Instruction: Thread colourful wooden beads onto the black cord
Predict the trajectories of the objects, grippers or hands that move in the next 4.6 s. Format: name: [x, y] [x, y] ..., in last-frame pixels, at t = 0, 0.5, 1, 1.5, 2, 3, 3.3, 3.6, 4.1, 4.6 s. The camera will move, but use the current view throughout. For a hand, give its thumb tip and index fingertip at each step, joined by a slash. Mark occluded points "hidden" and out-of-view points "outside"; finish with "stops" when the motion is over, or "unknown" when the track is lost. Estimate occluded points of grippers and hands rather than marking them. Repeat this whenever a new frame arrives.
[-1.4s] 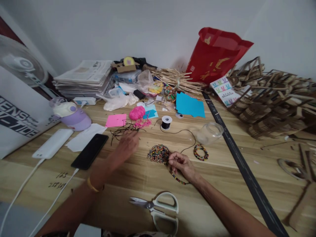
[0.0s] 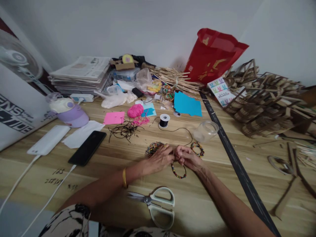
black cord strung with colourful beads: [176, 174] [176, 176] [168, 174] [170, 174] [169, 171] [170, 174] stops
left hand: [174, 160]/[177, 162] [164, 161]/[165, 164] [160, 162]/[161, 163] [161, 166]/[162, 165] [161, 167]/[162, 166] [163, 169]/[161, 167] stops
right hand: [178, 154]/[179, 156] [174, 158]/[175, 159] [165, 175]/[166, 178] [167, 168]/[169, 172] [166, 167]/[167, 170] stops

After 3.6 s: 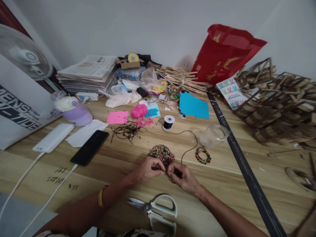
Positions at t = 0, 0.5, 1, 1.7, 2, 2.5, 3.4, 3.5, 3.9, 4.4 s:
right hand: [167, 173]/[170, 176] [167, 173]/[170, 177] [168, 173]/[170, 176] [167, 174]/[169, 177] [167, 175]/[168, 177] [166, 174]/[168, 176] [166, 176]/[166, 177] [167, 177]/[167, 178] [166, 180]/[169, 179] [167, 175]/[167, 176]

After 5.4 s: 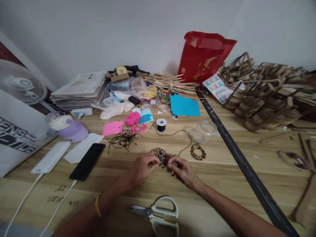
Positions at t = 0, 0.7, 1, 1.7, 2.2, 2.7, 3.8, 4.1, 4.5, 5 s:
small yellow wooden bead: hidden hidden hidden hidden [163, 164] [163, 167] [164, 170] stops
left hand: [157, 165]/[159, 166] [164, 169]/[163, 170] [163, 168]/[163, 169] [163, 167]/[163, 169] [163, 165]/[164, 166] [163, 168]/[164, 168] [164, 171]/[165, 171] [164, 171]/[165, 171] [165, 172]/[165, 172] [166, 173]/[163, 172]
right hand: [167, 165]/[170, 167] [169, 163]/[170, 165] [170, 163]/[170, 166] [170, 162]/[171, 166] [169, 164]/[171, 169] [168, 166]/[170, 170] [166, 169]/[169, 172] [166, 170]/[169, 173] [166, 171]/[168, 174] [165, 173]/[167, 173]

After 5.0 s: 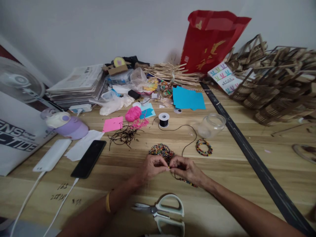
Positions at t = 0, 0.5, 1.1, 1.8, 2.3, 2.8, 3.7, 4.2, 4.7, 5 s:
left hand: [170, 171]/[167, 169] [169, 169]/[169, 169] [169, 169]/[169, 169] [167, 164]/[169, 165] [168, 165]/[169, 166] [168, 164]/[167, 166] [168, 167]/[169, 166] stops
right hand: [169, 171]/[171, 170] [169, 170]/[171, 171] [170, 170]/[173, 170] [173, 161]/[175, 162] [173, 160]/[174, 161] [173, 160]/[174, 162] [171, 166]/[174, 169] [170, 167]/[174, 171] stops

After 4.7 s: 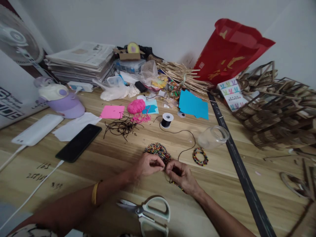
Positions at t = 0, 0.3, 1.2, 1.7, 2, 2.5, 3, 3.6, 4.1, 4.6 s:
right hand: [166, 170]/[168, 174] [165, 171]/[168, 175] [166, 171]/[168, 175] [166, 171]/[168, 175] [165, 172]/[167, 175] [164, 175]/[167, 174] [166, 174]/[168, 176] [166, 170]/[166, 171] [168, 164]/[169, 167] [167, 166]/[169, 167]

